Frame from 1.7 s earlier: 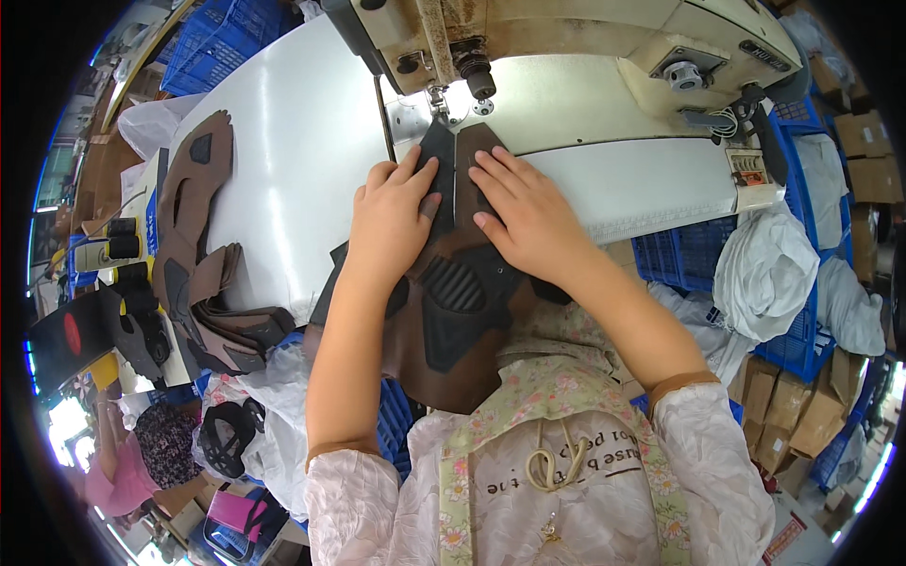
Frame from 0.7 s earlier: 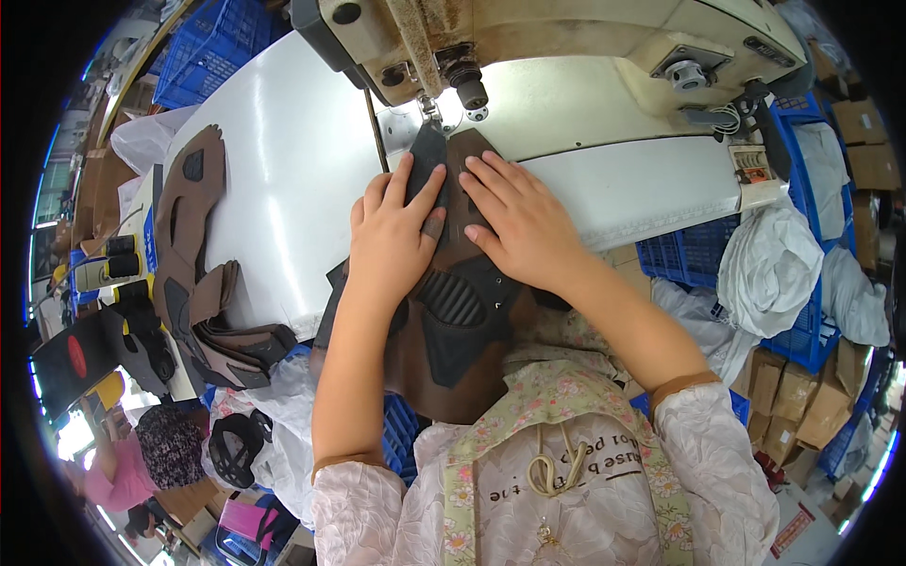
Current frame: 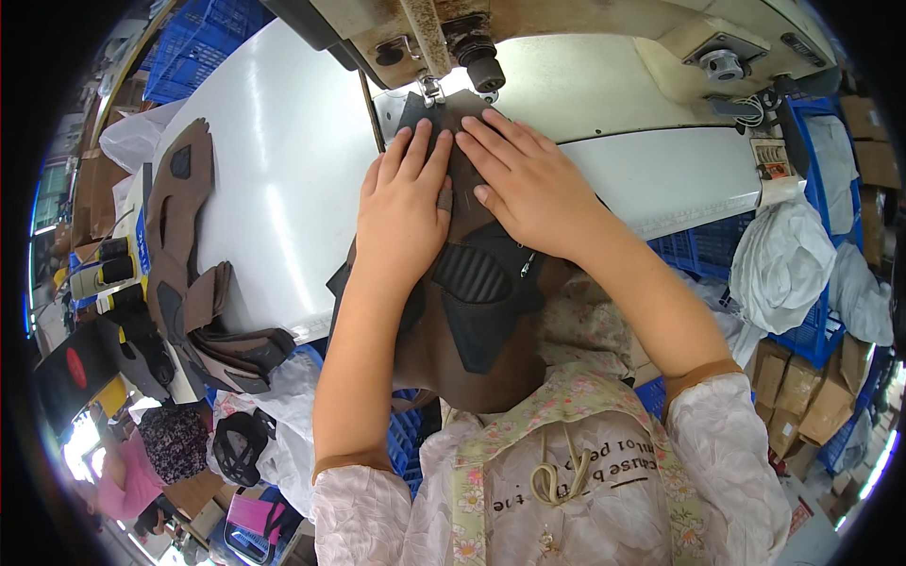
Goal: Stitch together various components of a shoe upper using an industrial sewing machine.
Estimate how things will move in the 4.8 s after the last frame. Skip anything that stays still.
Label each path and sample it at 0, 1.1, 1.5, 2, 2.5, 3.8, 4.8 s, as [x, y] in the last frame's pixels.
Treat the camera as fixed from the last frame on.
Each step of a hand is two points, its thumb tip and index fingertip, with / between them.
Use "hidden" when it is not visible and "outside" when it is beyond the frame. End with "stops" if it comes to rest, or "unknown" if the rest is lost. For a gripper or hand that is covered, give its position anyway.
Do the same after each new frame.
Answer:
brown and black shoe upper: [470, 273] [475, 260] [476, 260] [476, 262] [477, 262] [474, 250] [470, 224]

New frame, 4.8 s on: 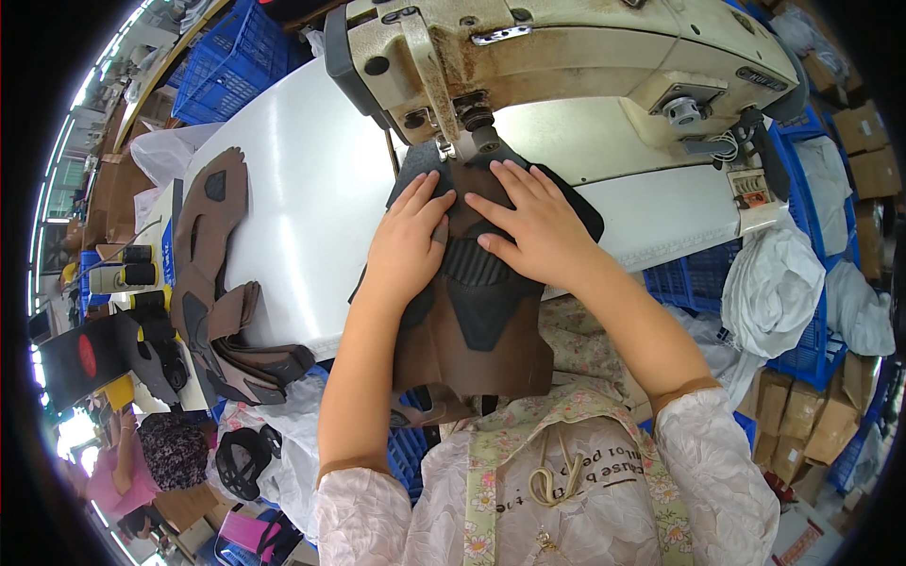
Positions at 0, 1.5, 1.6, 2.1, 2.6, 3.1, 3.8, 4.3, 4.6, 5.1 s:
brown and black shoe upper: [474, 262] [466, 225] [465, 223] [461, 207] [451, 210] [488, 224] [520, 202] [533, 205] [540, 202] [547, 199]
left hand: [440, 220]/[450, 195] [427, 209]/[438, 174] [424, 205]/[436, 171] [415, 192]/[432, 157] [413, 200]/[423, 169] [452, 264]/[434, 222] [388, 186]/[428, 153] [395, 182]/[430, 155] stops
right hand: [485, 240]/[474, 197] [472, 189]/[468, 156] [471, 184]/[465, 150] [465, 172]/[464, 145] [457, 179]/[463, 144] [474, 154]/[462, 125] [417, 243]/[430, 210] [429, 226]/[434, 200] [441, 240]/[443, 207] [440, 245]/[439, 207]

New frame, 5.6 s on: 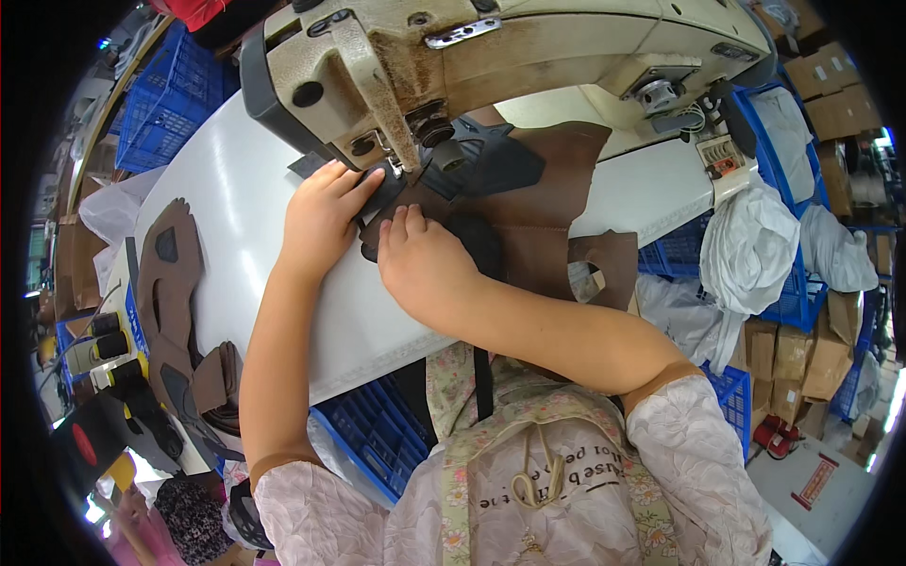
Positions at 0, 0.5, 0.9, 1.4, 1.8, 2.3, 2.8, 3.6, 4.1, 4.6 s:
brown and black shoe upper: [512, 198] [508, 189] [508, 184] [505, 183] [504, 183] [496, 201] [522, 186] [470, 168] [484, 153] [484, 146]
left hand: [350, 209]/[380, 170] [349, 191]/[376, 162] [347, 191]/[374, 164] [348, 191]/[376, 159] [349, 193]/[373, 166] [338, 197]/[369, 166] [354, 206]/[366, 170] [372, 235]/[372, 185] [380, 242]/[399, 198] [387, 237]/[409, 191]
right hand: [403, 261]/[395, 221] [396, 244]/[389, 209] [402, 246]/[398, 215] [398, 243]/[395, 214] [395, 246]/[394, 218] [435, 382]/[406, 333] [596, 305]/[602, 272] [552, 161]/[545, 110] [441, 218]/[420, 194] [453, 213]/[429, 196]

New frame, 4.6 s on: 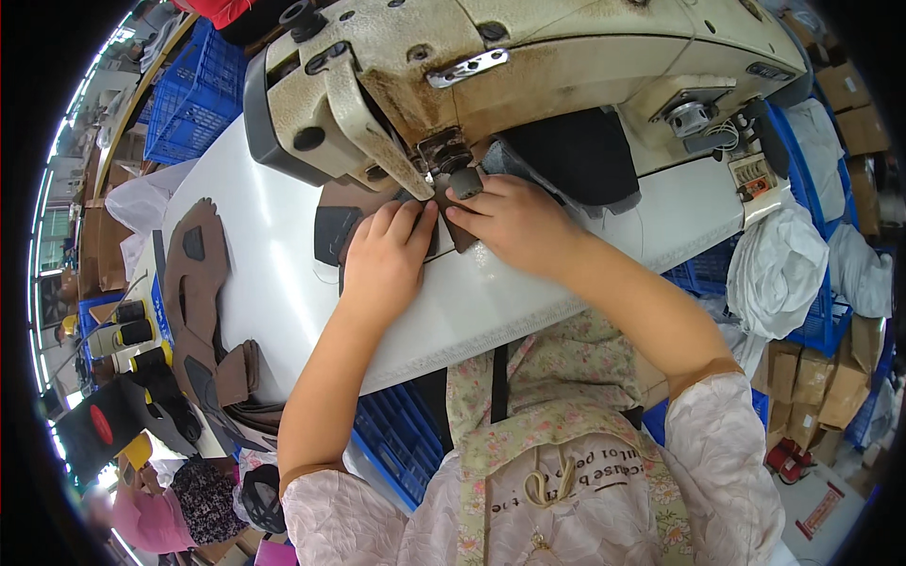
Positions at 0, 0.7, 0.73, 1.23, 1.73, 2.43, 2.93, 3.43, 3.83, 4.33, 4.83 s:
brown and black shoe upper: [510, 160] [505, 155] [505, 155] [503, 159] [503, 156] [501, 151] [500, 147] [508, 139] [507, 136] stops
left hand: [411, 248]/[433, 204] [407, 242]/[426, 199] [408, 243]/[426, 199] [405, 250]/[427, 207] [406, 245]/[425, 205] [410, 243]/[422, 207] [384, 251]/[411, 221] [400, 234]/[420, 208] [401, 223]/[417, 199] [399, 214]/[413, 195] [388, 205]/[405, 191]
right hand: [477, 228]/[453, 210] [473, 221]/[448, 204] [473, 221]/[449, 204] [480, 220]/[449, 210] [484, 218]/[448, 208] [487, 216]/[452, 207] [489, 213]/[450, 202] [480, 197]/[455, 186] [469, 186]/[452, 174] [474, 178]/[458, 173] [457, 173]/[466, 175]

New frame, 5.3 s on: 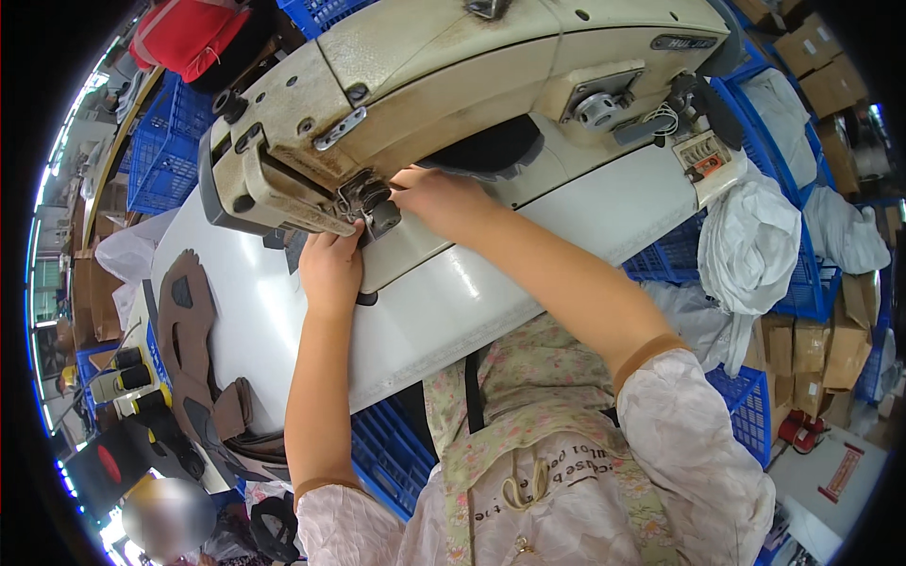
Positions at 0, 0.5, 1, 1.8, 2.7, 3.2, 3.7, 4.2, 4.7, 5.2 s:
brown and black shoe upper: [442, 160] [441, 158] [442, 159] [428, 169] [428, 169] [424, 169] [422, 171] [411, 167] [397, 174] [286, 211]
orange-handled thread snips: [708, 163] [708, 163] [708, 163] [708, 163] [708, 163] [708, 163] [708, 163] [708, 163] [702, 170] [640, 240]
left hand: [347, 244]/[357, 227] [351, 236]/[362, 219] [349, 241]/[361, 222] [346, 239]/[357, 218] [347, 237]/[353, 212] [347, 237]/[355, 214] [343, 241]/[352, 217] [337, 242]/[340, 214] [336, 246]/[341, 224] [356, 236]/[348, 227]
right hand: [399, 207]/[395, 199] [406, 204]/[397, 200] [411, 204]/[398, 200] [448, 260]/[430, 250] [715, 65]/[720, 64] [716, 71]/[714, 70] [721, 67]/[716, 62] [719, 89]/[715, 82] [698, 178]/[696, 169] [629, 195]/[625, 190]

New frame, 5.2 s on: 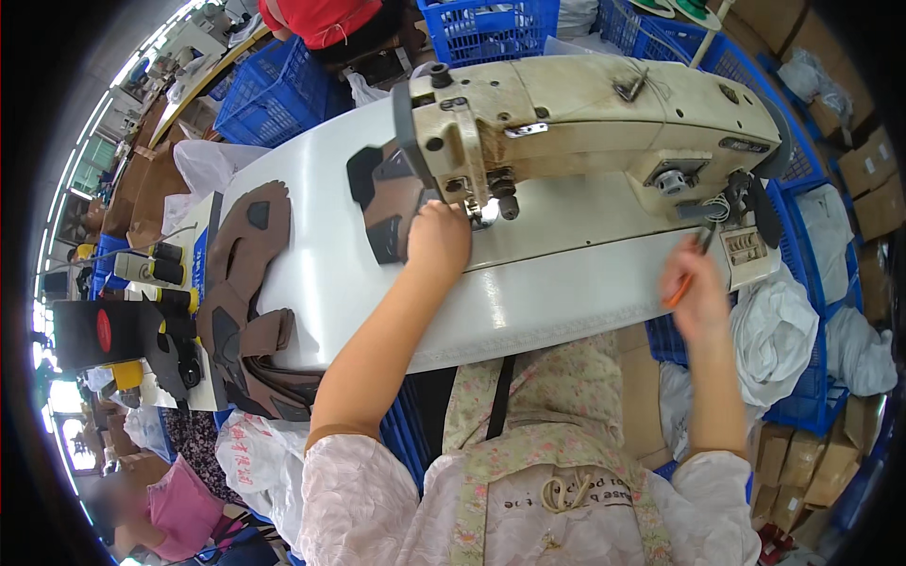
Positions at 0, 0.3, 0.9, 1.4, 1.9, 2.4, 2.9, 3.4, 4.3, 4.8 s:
brown and black shoe upper: [396, 181] [401, 165] [413, 163] [403, 168] [407, 165] [361, 177] [358, 172] [359, 169] [265, 172] [280, 278]
orange-handled thread snips: [687, 276] [431, 272] [421, 239] [429, 253] [451, 267] [436, 251] [426, 242] [436, 239] [467, 308] [393, 314]
left hand: [448, 227]/[444, 216] [472, 219]/[456, 194] [487, 229]/[471, 198] [484, 226]/[462, 197] [480, 223]/[461, 193] [409, 231]/[393, 202] [408, 231]/[346, 190] [410, 235]/[359, 188] [221, 201]/[229, 179] [227, 383]/[234, 335]
right hand: [683, 254]/[680, 251] [427, 251]/[469, 182] [432, 213]/[494, 148] [441, 237]/[496, 162] [463, 231]/[465, 189] [450, 251]/[448, 254] [433, 215]/[420, 224] [443, 215]/[432, 221] [478, 292]/[439, 287] [387, 331]/[381, 297]

